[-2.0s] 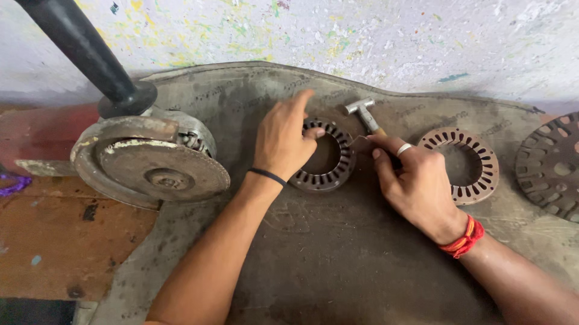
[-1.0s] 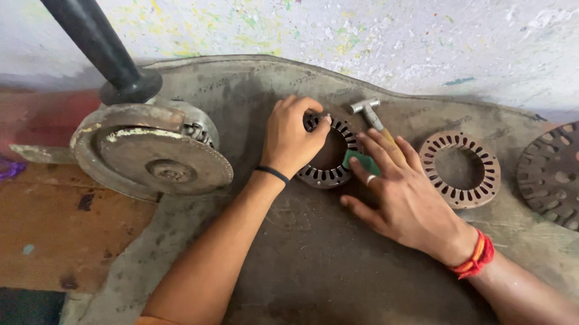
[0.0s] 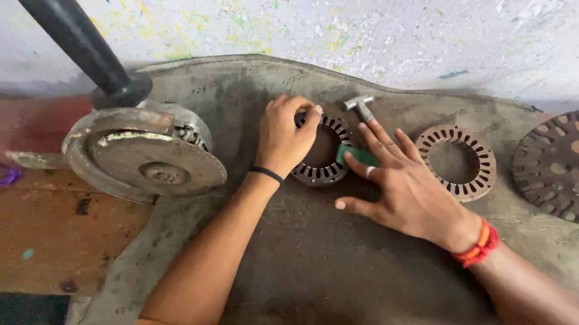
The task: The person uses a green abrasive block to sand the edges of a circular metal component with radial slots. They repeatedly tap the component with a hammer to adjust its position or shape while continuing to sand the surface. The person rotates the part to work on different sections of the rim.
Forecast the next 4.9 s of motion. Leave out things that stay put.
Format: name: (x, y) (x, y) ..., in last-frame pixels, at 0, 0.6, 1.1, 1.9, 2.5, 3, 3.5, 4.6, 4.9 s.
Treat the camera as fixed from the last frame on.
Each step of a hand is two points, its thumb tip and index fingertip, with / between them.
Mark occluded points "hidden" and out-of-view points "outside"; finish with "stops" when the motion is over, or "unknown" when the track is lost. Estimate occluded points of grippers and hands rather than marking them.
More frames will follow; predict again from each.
green abrasive strip: (356, 158) (355, 152) (360, 143) (362, 160) (363, 172) (343, 179) (323, 182) (341, 161) (344, 156)
left hand: (317, 109)/(312, 111) (316, 105)/(310, 107) (314, 101)/(311, 100) (314, 98)/(310, 98) (309, 93)/(303, 94) (293, 82)/(293, 88) (295, 80)/(292, 85) stops
right hand: (338, 209)/(346, 154) (338, 195)/(347, 147) (365, 166)/(358, 145) (371, 189)/(355, 160) (356, 191)/(352, 159) (342, 217)/(346, 163) (333, 234)/(335, 168) (326, 217)/(347, 137) (328, 212)/(349, 138)

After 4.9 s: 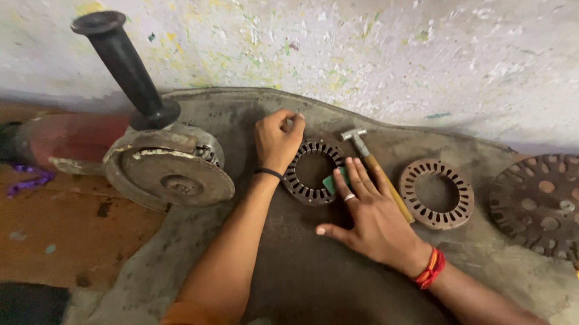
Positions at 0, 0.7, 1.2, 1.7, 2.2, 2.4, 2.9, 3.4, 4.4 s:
green abrasive strip: (336, 181) (324, 192) (337, 185) (326, 200) (318, 211) (328, 203) (344, 190) (342, 188) (336, 178)
right hand: (318, 229)/(341, 167) (307, 258)/(325, 186) (313, 250)/(340, 179) (314, 245)/(329, 189) (308, 266)/(319, 205) (313, 258)/(333, 195) (331, 218)/(344, 182) (334, 200)/(339, 182) (333, 197)/(331, 172)

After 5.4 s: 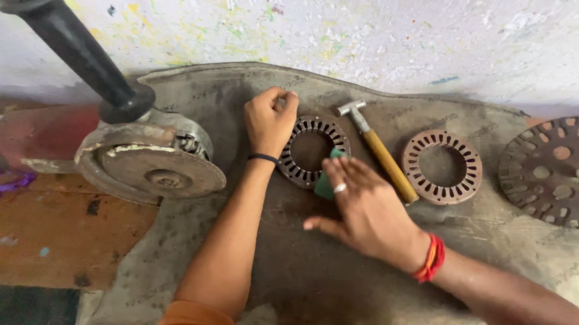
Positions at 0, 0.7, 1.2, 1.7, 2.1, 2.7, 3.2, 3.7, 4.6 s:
dark slotted metal ring: (313, 152) (315, 151) (313, 151) (313, 151) (309, 143) (307, 137) (303, 148) stops
green abrasive strip: (329, 174) (329, 216) stops
small wooden-handled hammer: (378, 148) (378, 148) (381, 143) (396, 116) (391, 147) (366, 158) (409, 173) (377, 168) (368, 174)
left hand: (293, 92)/(289, 97) (293, 93)/(290, 99) (295, 91)/(292, 97) (324, 129)/(315, 107) (319, 123)/(306, 104) (298, 121)/(307, 100) (302, 127)/(315, 113) (310, 120)/(312, 112) (309, 113)/(311, 110)
right hand: (308, 226)/(333, 160) (311, 235)/(316, 200) (385, 154)/(395, 128) (387, 140)/(386, 136) (374, 171)/(380, 170) (360, 176)/(366, 184) (383, 177)/(390, 185) (365, 178)/(382, 175) (365, 188)/(356, 157)

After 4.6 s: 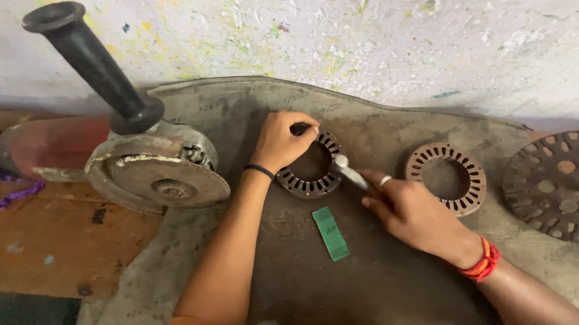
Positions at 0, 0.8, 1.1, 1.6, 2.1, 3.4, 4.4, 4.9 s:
small wooden-handled hammer: (373, 190) (369, 185) (395, 175) (367, 183) (367, 192) (376, 193) (404, 161) (415, 169)
left hand: (314, 128)/(316, 125) (314, 126)/(317, 123) (312, 127)/(316, 122) (312, 126)/(316, 123) (312, 127)/(317, 123) (308, 128)/(314, 123) (326, 142)/(319, 128) (335, 159)/(328, 129)
right hand: (370, 203)/(361, 173) (363, 194)/(364, 179) (385, 182)/(388, 159) (360, 191)/(359, 180) (362, 203)/(366, 198) (364, 206)/(382, 206) (397, 172)/(404, 148) (342, 229)/(350, 207)

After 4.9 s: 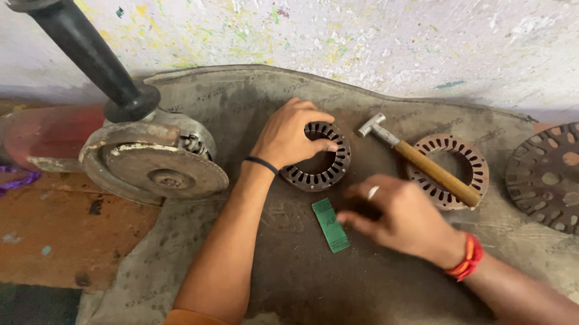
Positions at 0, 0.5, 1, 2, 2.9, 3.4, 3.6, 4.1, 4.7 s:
green abrasive strip: (330, 226) (347, 213) (362, 201) (340, 175) (358, 163) (330, 181) (352, 159) (350, 158) (346, 162)
left hand: (336, 151)/(329, 120) (326, 135)/(306, 114) (329, 123)/(319, 119) stops
right hand: (343, 223)/(351, 200) (346, 230)/(342, 199) (362, 218)/(357, 191) (347, 195)/(339, 169) (366, 197)/(336, 173) (321, 238)/(318, 193) (328, 213)/(340, 165) (334, 204)/(342, 162) (332, 207)/(348, 156)

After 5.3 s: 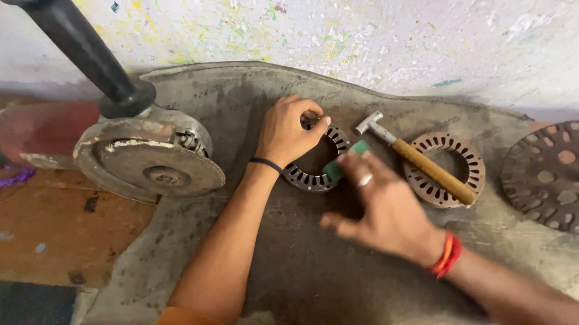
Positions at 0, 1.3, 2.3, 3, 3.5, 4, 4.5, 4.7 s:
green abrasive strip: (346, 160) (336, 171) (337, 166) (334, 173) (319, 194) (330, 204) stops
small wooden-handled hammer: (416, 159) (416, 159) (416, 159) (416, 159) (416, 159) (416, 159) (404, 153) (389, 160)
left hand: (327, 119)/(318, 117) (326, 118)/(316, 117) (325, 118)/(316, 116) (326, 118)/(317, 116) (325, 119)/(317, 117) (326, 123)/(318, 116) (330, 135)/(323, 114) (319, 123)/(310, 104)
right hand: (325, 219)/(345, 155) (334, 197)/(339, 177) (328, 204)/(337, 167) (329, 196)/(331, 176) (313, 231)/(315, 194) (325, 229)/(322, 208) (395, 162)/(405, 135) (388, 164)/(388, 130)

